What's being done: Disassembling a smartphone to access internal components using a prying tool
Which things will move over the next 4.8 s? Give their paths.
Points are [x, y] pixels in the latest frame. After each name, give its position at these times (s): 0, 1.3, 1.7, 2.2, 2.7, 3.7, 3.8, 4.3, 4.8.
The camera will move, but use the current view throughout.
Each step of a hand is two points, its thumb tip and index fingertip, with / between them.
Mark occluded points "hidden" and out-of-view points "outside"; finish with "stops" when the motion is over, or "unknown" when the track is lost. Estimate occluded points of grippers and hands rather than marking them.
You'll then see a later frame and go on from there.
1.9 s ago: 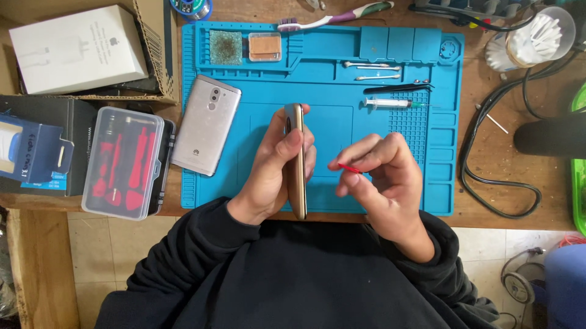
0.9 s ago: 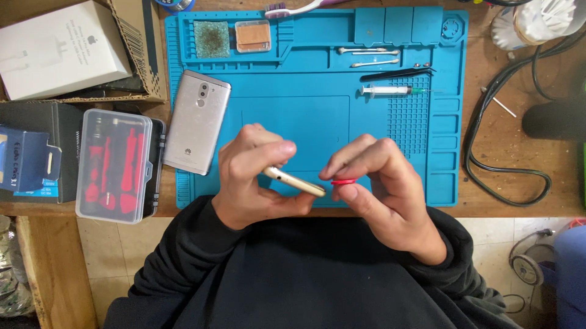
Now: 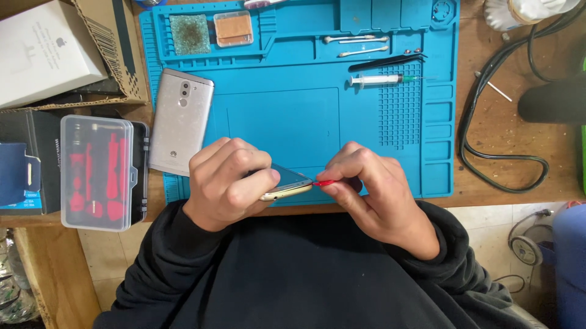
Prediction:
gold Motorola smartphone: [282, 185] [333, 169] [319, 167] [298, 171] [250, 164] [273, 137] [275, 137] [264, 140] [272, 154]
gold phone back cover with white inside: [286, 193] [335, 171] [320, 170] [294, 172] [237, 166] [271, 160] [275, 162] [277, 165] [351, 151]
red prying pick: [323, 183] [364, 166] [347, 169] [314, 171] [255, 168] [355, 139] [368, 104] [280, 65] [280, 65]
black Motorola battery: hidden hidden hidden hidden hidden hidden hidden [254, 140] [264, 157]
left hand: [272, 164]/[272, 175] [336, 177]/[330, 150] [320, 172]/[313, 164] [312, 176]/[303, 162] [260, 171]/[252, 151] [263, 168]/[249, 129] [264, 168]/[250, 130] [259, 172]/[254, 140] [247, 167]/[255, 138]
right hand: [325, 184]/[324, 180] [356, 173]/[358, 169] [346, 177]/[349, 172] [322, 178]/[333, 176] [278, 169]/[288, 168] [369, 131]/[377, 133] [381, 115]/[375, 108] [309, 184]/[309, 130] [364, 165]/[369, 134]

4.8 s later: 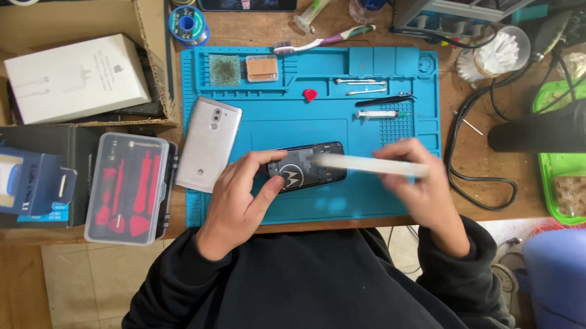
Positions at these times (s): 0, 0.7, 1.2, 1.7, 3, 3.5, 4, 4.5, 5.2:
gold Motorola smartphone: [302, 168] [310, 174] [311, 175] [323, 156] [297, 157] [302, 161] [299, 159] stops
gold phone back cover with white inside: [371, 165] [383, 85] [376, 83] stops
black Motorola battery: [295, 171] [300, 179] [308, 185] [322, 175] [301, 175] stops
left hand: [281, 179]/[286, 155] [276, 185]/[289, 173] [300, 198]/[304, 200] [313, 234]/[307, 161] [261, 127]/[315, 100] [269, 129]/[320, 109] [266, 131]/[316, 110] [268, 132]/[317, 116] [266, 134]/[303, 109]
right hand: [378, 180]/[378, 155] [440, 99]/[417, 90] [356, 190]/[335, 196] [338, 179]/[328, 158] [327, 189]/[344, 184] [319, 187]/[321, 183] [313, 192]/[312, 180] [318, 185]/[312, 189] [321, 176]/[316, 169]

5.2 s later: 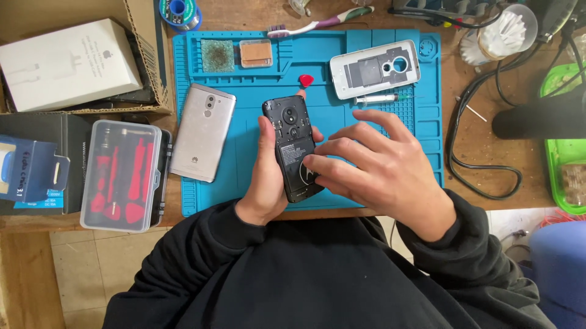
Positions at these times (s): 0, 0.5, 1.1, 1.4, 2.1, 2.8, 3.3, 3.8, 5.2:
gold Motorola smartphone: [291, 148] [295, 148] [293, 147] [290, 142] [300, 139] [305, 135] [295, 133] [300, 135] [297, 121]
black Motorola battery: [297, 164] [299, 164] [299, 163] [298, 159] [303, 158] hidden hidden hidden [309, 140]
left hand: [259, 120]/[299, 95] [262, 121]/[305, 96] [263, 120]/[306, 98] [255, 118]/[298, 95] [264, 114]/[312, 98] [267, 124]/[290, 89] [256, 114]/[321, 104] [239, 134]/[329, 108] [282, 120]/[287, 88]
right hand: [314, 162]/[309, 156] [314, 172]/[312, 155] [308, 167]/[304, 173] [325, 171]/[310, 173] [315, 173]/[325, 126] [320, 172]/[328, 150] [288, 183]/[288, 169] [301, 193]/[306, 163] [320, 164]/[333, 121]

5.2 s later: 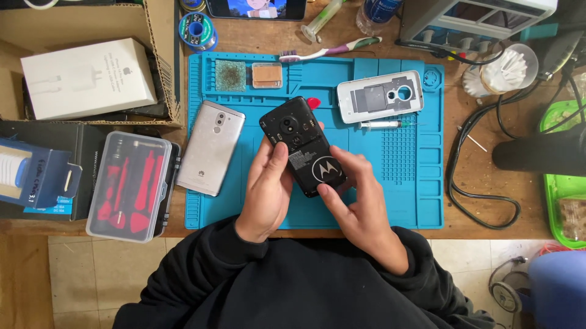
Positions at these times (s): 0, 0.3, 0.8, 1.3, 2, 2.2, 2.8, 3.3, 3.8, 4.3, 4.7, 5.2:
gold Motorola smartphone: [303, 146] [306, 152] [308, 166] [314, 173] [292, 168] [291, 166] [293, 166] [288, 164] [297, 169] [299, 172] [296, 168] [294, 167]
black Motorola battery: [314, 164] [315, 171] [310, 185] [314, 193] [299, 185] [296, 182] [298, 181] [295, 177] [301, 183] [305, 190] [302, 184] [301, 182]
left hand: [289, 145]/[296, 115] [303, 150]/[304, 118] [308, 162]/[311, 130] [313, 173]/[320, 136] [266, 146]/[301, 120] [264, 142]/[303, 128] [267, 142]/[305, 126] [262, 140]/[307, 137] [266, 132]/[318, 138] [279, 148]/[308, 120] [280, 145]/[303, 120] [274, 141]/[307, 127]
right hand: [322, 188]/[338, 147] [325, 184]/[335, 156] [330, 184]/[330, 160] [335, 186]/[321, 149] [314, 200]/[333, 180] [312, 198]/[320, 189] [316, 188]/[312, 189] [309, 194]/[300, 193] [312, 183]/[308, 162] [311, 215]/[309, 167] [312, 191]/[303, 177] [313, 186]/[306, 181]

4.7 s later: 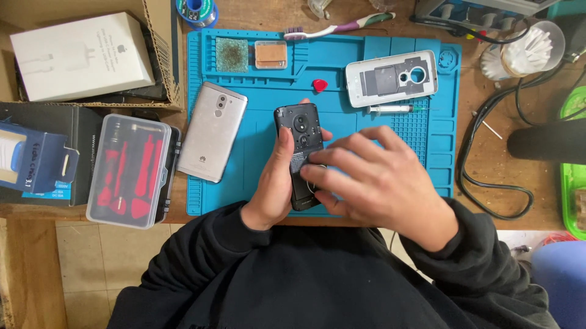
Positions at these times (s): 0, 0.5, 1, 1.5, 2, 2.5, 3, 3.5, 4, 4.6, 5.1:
gold Motorola smartphone: [300, 156] [298, 156] [304, 159] [301, 157] [307, 158] [307, 162] [303, 156] [295, 150] [322, 142] [337, 166] [334, 151]
black Motorola battery: [307, 174] [305, 172] [311, 161] [312, 175] [315, 174] [311, 176] [309, 174] [304, 168] [330, 163] [322, 181] [318, 153]
left hand: [283, 132]/[308, 106] [277, 128]/[312, 113] [282, 133]/[313, 107] [271, 132]/[307, 104] [280, 132]/[318, 104] [277, 131]/[318, 108] [276, 132]/[332, 139] [263, 134]/[311, 123] [312, 144]/[306, 107] [321, 159]/[339, 116] [308, 198]/[297, 130]
right hand: [316, 181]/[308, 167] [317, 176]/[311, 171] [330, 162]/[320, 150] [324, 182]/[311, 173] [321, 184]/[308, 182] [308, 216]/[303, 163] [303, 197]/[315, 154] [315, 180]/[331, 167] [317, 197]/[338, 166] [344, 177]/[384, 129] [361, 169]/[376, 168]

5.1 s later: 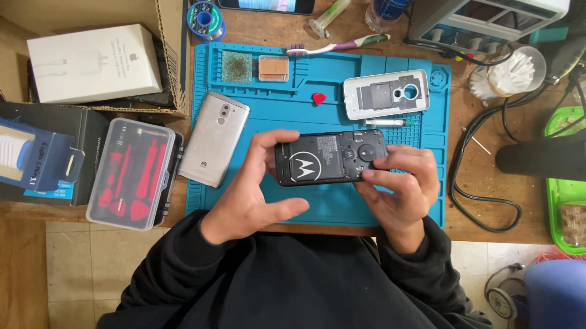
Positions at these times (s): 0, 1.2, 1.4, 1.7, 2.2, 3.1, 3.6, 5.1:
gold Motorola smartphone: [331, 157] [318, 153] [318, 152] [321, 162] [334, 157] [333, 157] [335, 161] [306, 180]
black Motorola battery: [316, 159] hidden hidden [310, 164] [319, 162] [316, 166] hidden [308, 192]
left hand: [305, 200]/[297, 137] [280, 159]/[273, 146] [281, 157]/[275, 150] [294, 176]/[289, 164] [297, 172]/[298, 164] [290, 173]/[280, 134] [290, 179]/[307, 188] [318, 211]/[302, 160]
right hand: [356, 176]/[371, 175] [356, 168]/[374, 128] [358, 168]/[368, 134] [376, 152]/[355, 142] [371, 166]/[361, 142] [349, 162]/[373, 162] [358, 156]/[368, 155] [313, 182]/[314, 143]

